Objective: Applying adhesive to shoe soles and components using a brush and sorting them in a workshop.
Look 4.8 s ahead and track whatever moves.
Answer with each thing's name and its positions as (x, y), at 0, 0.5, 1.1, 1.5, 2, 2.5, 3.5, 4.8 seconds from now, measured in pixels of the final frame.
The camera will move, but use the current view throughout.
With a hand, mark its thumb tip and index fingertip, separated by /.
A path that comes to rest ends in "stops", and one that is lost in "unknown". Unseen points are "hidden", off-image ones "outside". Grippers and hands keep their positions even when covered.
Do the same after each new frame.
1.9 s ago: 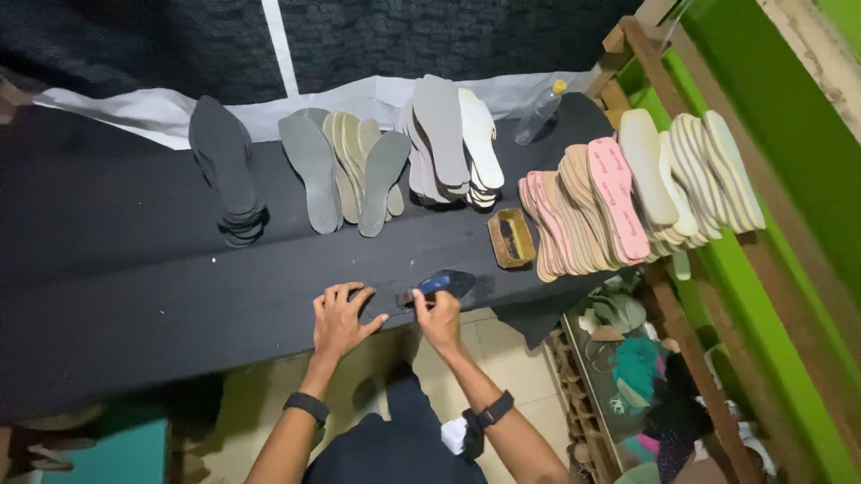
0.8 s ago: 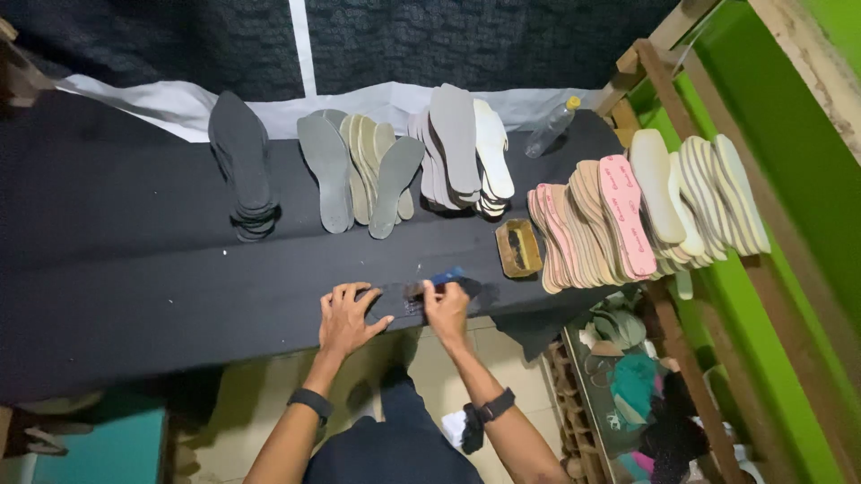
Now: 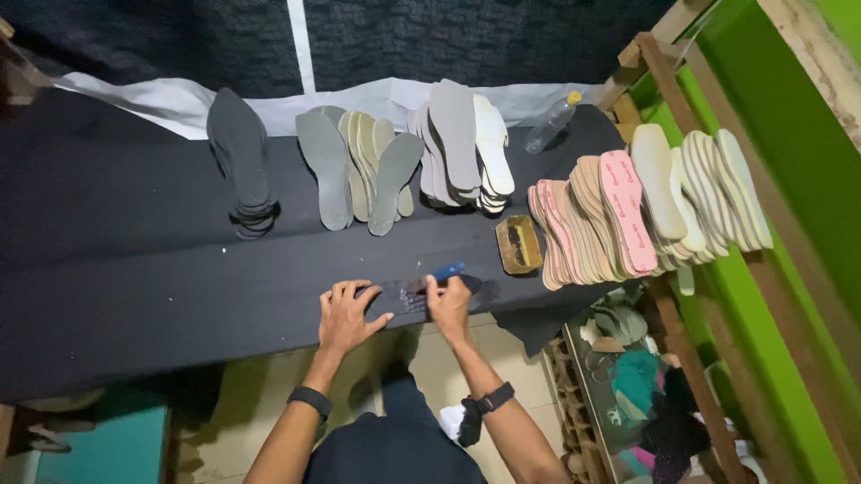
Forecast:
blue-handled glue brush: (437, 277) (429, 286) (432, 292) (505, 285) (506, 279) (566, 280) (568, 244) (572, 232)
black pointed insole: (420, 293) (422, 291) (424, 292) (429, 292) (434, 290) (447, 290) (420, 290) (422, 309)
left hand: (390, 317)/(377, 290) (393, 315)/(378, 288) (395, 315)/(381, 288) (398, 313)/(384, 287) (399, 312)/(387, 286) (434, 291)/(439, 261) (443, 309)/(405, 280) (403, 346)/(391, 306)
right hand: (428, 277)/(437, 280) (422, 287)/(431, 289) (425, 297)/(435, 301) (496, 284)/(505, 291) (503, 277)/(511, 288) (558, 278)/(565, 276) (558, 245)/(565, 245) (565, 234)/(571, 242)

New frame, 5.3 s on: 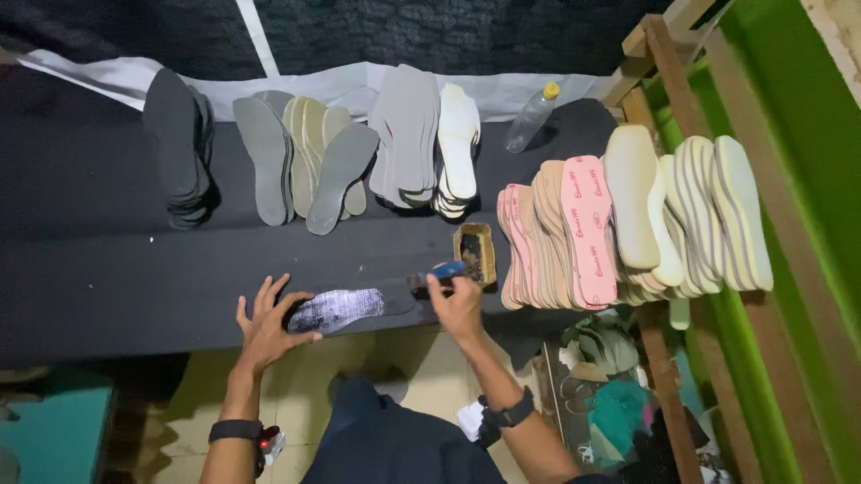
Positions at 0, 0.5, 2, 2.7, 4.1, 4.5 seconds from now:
blue-handled glue brush: (437, 274) (412, 283) (390, 285) (406, 285) (492, 271) (497, 257)
right hand: (431, 278)/(437, 272) (407, 286)/(416, 289) (385, 285)/(391, 281) (398, 285)/(403, 279) (481, 267)/(484, 263) (491, 256)/(496, 251)

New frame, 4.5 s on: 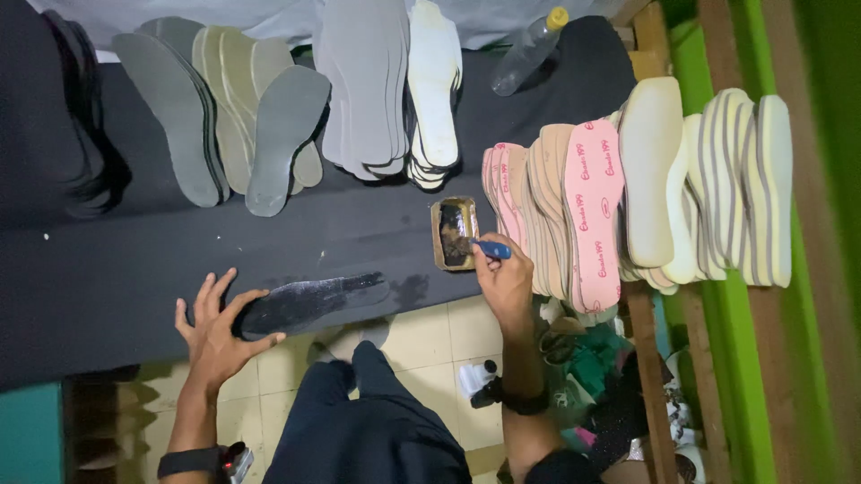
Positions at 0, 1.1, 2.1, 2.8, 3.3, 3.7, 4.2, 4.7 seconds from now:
blue-handled glue brush: (484, 247) (482, 250) (508, 251) (494, 262) (482, 277) (365, 297) (346, 297) (357, 290)
right hand: (477, 246)/(484, 239) (476, 251)/(482, 245) (494, 245)/(503, 238) (488, 258)/(499, 252) (471, 269)/(482, 263) (356, 295)/(366, 293) (338, 297)/(348, 293) (347, 290)/(360, 286)

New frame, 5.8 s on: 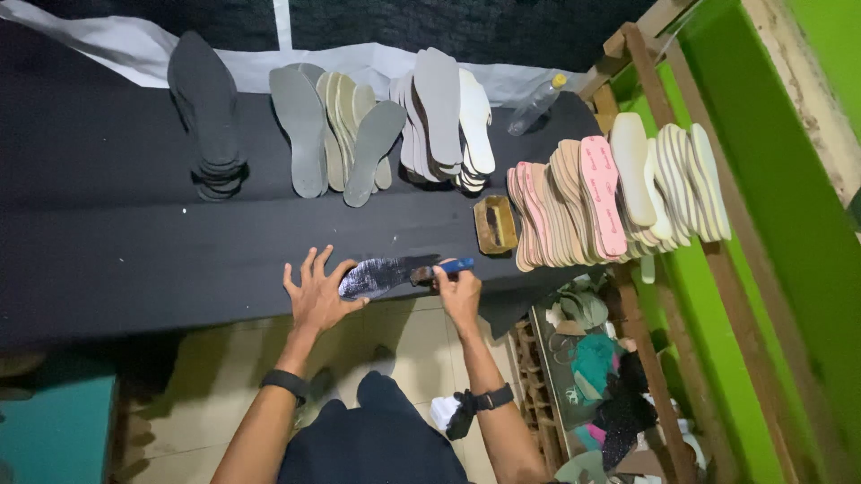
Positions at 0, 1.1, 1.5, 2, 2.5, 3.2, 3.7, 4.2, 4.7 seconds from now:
blue-handled glue brush: (443, 270) (456, 263) (465, 257) (460, 255) (454, 250) (445, 253) (475, 256) (471, 258) (460, 267)
right hand: (437, 268)/(442, 266) (449, 260)/(452, 260) (459, 254)/(464, 255) (454, 251)/(455, 256) (448, 248)/(450, 251) (438, 254)/(442, 253) (469, 254)/(470, 256) (466, 255)/(469, 257) (455, 266)/(456, 265)

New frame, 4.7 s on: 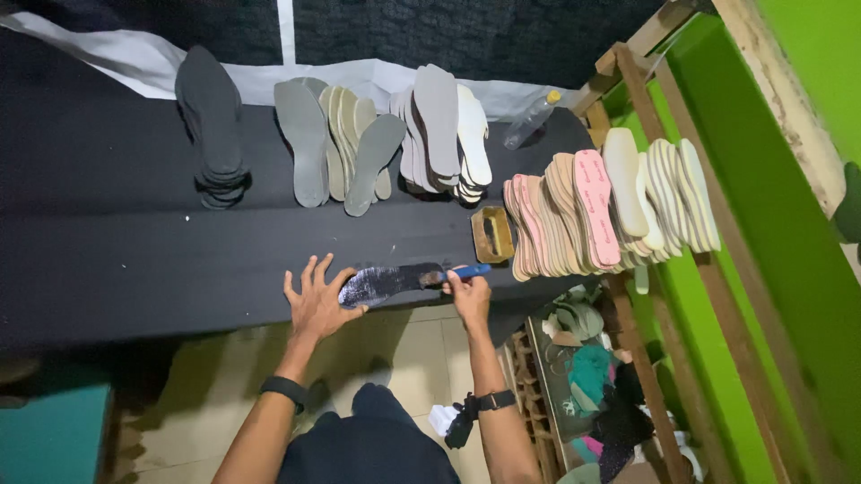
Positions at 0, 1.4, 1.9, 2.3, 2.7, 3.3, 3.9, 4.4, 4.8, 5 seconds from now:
blue-handled glue brush: (456, 274) (535, 241) (522, 227) (518, 245) stops
black pointed insole: (391, 281) (403, 274) (411, 269) (408, 268) (412, 261) (425, 264) (562, 308) (716, 336) (780, 300) (818, 263)
left hand: (366, 313)/(355, 273) (379, 303)/(364, 263) (391, 306)/(377, 264) (398, 295)/(379, 255) (401, 271)/(393, 237) (417, 244)/(427, 223) (583, 259)/(597, 273) (764, 288)/(772, 280) (806, 248)/(830, 240) (843, 217)/outside
right hand: (451, 272)/(453, 272) (543, 237)/(548, 238) (537, 226)/(543, 232) (523, 257)/(530, 245) (442, 284)/(451, 227) (443, 298)/(447, 273) (575, 368)/(565, 345) (706, 416)/(705, 367) (767, 370)/(775, 336) (791, 330)/(810, 301)

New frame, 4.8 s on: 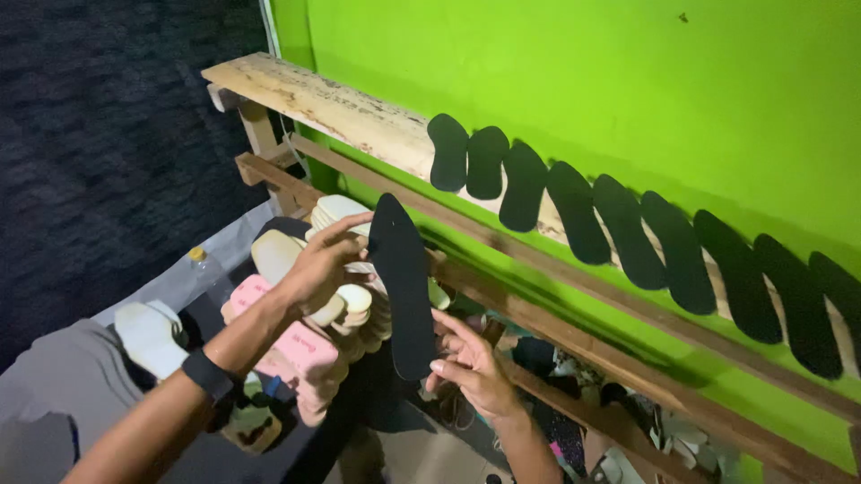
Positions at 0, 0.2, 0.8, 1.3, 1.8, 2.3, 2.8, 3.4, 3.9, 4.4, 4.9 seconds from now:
black pointed insole: (404, 285) (401, 230) (409, 134) (416, 149) (412, 144) (412, 144) (412, 144) hidden hidden hidden hidden
left hand: (359, 242)/(374, 217) (363, 194)/(374, 167) (384, 109)/(389, 97) (388, 118)/(386, 105) (371, 137)/(380, 105) (335, 302)/(329, 289) outside outside outside outside outside
right hand: (433, 363)/(432, 313) (424, 307)/(425, 261) (413, 184)/(424, 165) (411, 185)/(432, 156) (406, 210)/(422, 177) (420, 305)/(419, 294) (325, 441)/(321, 434) outside outside outside outside

